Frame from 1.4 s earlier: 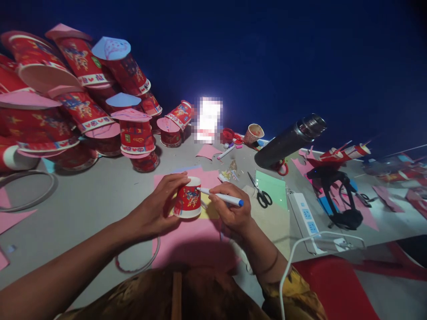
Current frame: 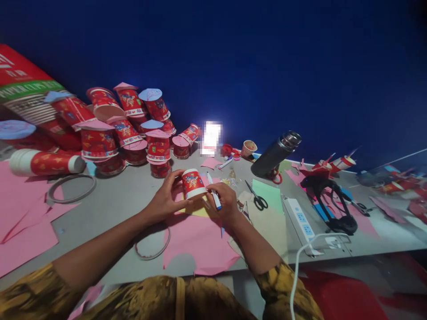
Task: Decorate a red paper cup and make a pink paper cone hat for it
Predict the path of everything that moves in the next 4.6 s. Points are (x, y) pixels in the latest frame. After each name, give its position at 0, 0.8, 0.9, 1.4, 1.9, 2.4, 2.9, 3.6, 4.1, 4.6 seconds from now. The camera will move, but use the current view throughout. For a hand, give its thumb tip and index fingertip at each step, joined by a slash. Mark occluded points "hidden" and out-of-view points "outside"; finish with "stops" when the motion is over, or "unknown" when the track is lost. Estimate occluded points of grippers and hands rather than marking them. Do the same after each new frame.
red paper cup with white rim: (193, 184) (186, 181) (188, 182) (190, 186) (190, 186) (189, 184) (183, 173) (188, 179) (191, 184) (191, 185)
white marker with blue end: (213, 192) (222, 195) (222, 195) (214, 206) (209, 211) (212, 203) (212, 185) (211, 189) stops
white marker with red tip: (205, 202) (205, 202) (205, 202) (205, 202) (205, 202) (205, 202) (205, 202) (216, 179) (228, 186) (227, 197)
left hand: (193, 199)/(187, 173) (180, 191)/(183, 168) (181, 192)/(185, 170) (189, 197)/(190, 174) (191, 198)/(191, 173) (185, 196)/(188, 172) (187, 188)/(173, 164) (189, 192)/(182, 169) (191, 198)/(189, 174) (193, 198)/(190, 173)
right hand: (207, 194)/(205, 191) (212, 192)/(208, 189) (214, 191)/(210, 190) (207, 199)/(206, 199) (204, 203)/(201, 204) (209, 194)/(206, 194) (210, 193)/(210, 190) (217, 183)/(216, 178) (227, 179)/(228, 181) (221, 194)/(218, 194)

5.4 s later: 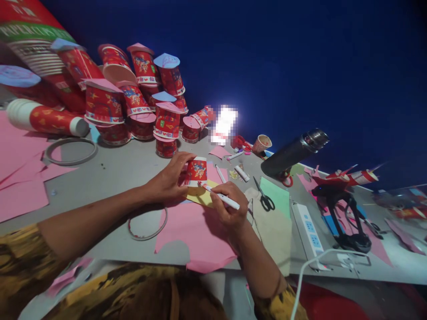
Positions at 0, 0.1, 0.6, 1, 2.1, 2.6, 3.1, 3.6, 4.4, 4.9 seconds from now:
left hand: (200, 189)/(199, 158) (200, 188)/(200, 159) (200, 189)/(199, 158) (201, 190)/(200, 159) (200, 190)/(200, 159) (201, 191)/(200, 159) (198, 187)/(199, 157) (188, 182)/(196, 152) stops

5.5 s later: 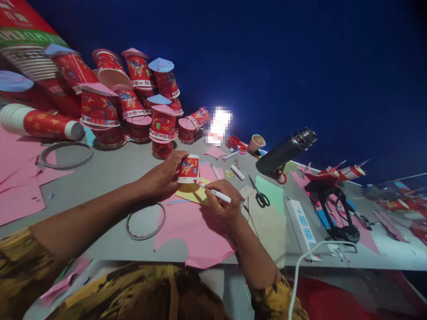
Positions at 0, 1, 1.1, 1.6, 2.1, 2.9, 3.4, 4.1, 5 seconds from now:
red paper cup with white rim: (189, 169) (189, 169) (189, 169) (189, 169) (189, 168) (193, 177) (191, 170) stops
white marker with red tip: (215, 192) (216, 191) (218, 191) (218, 191) (224, 188) (206, 197) (221, 195) (218, 192) (215, 195)
left hand: (187, 182)/(191, 155) (185, 182)/(192, 155) (185, 182)/(192, 155) (184, 182)/(192, 156) (186, 181)/(191, 153) (195, 194)/(197, 161) (192, 186)/(192, 157) stops
right hand: (209, 190)/(204, 191) (210, 189)/(206, 191) (211, 189)/(207, 191) (212, 188)/(208, 189) (216, 185)/(211, 180) (201, 193)/(198, 189) (214, 191)/(209, 191) (210, 189)/(206, 190) (208, 192)/(203, 192)

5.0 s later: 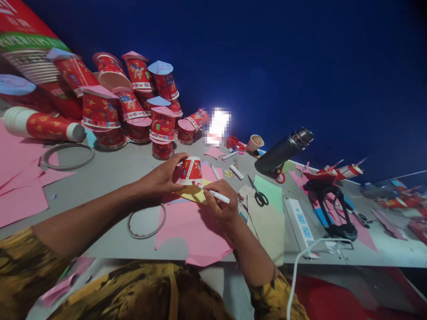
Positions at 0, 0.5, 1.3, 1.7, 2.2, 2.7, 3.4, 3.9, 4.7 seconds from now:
right hand: (207, 191)/(202, 191) (208, 190)/(204, 191) (209, 190)/(205, 192) (211, 188)/(207, 190) (212, 187)/(208, 189) (212, 187)/(208, 189) (211, 188)/(206, 189) (212, 188)/(207, 187) (211, 187)/(208, 183)

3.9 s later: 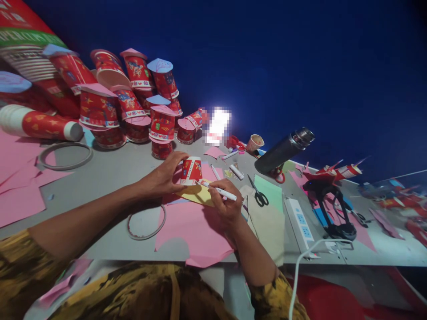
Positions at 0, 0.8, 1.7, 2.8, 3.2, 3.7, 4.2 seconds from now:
white marker with red tip: (220, 191) (218, 191) (220, 197) (219, 194) (217, 199) (211, 203) (213, 202)
right hand: (213, 188)/(208, 188) (212, 188)/(209, 183) (210, 191)/(206, 194) (211, 190)/(207, 194) (207, 194)/(203, 198) (200, 198)/(198, 202) (203, 197)/(199, 200)

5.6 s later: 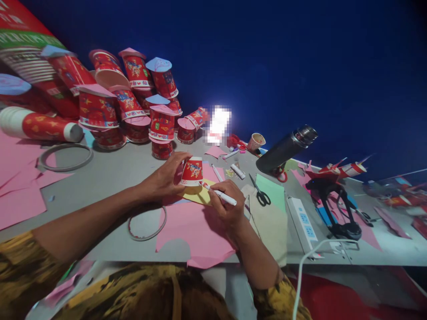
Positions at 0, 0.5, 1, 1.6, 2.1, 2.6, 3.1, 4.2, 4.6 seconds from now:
right hand: (212, 190)/(209, 193) (211, 191)/(208, 194) (210, 190)/(208, 194) (210, 191)/(207, 194) (208, 192)/(205, 194) (208, 192)/(206, 195) (213, 189)/(210, 193) (215, 189)/(212, 190) (211, 188)/(212, 181)

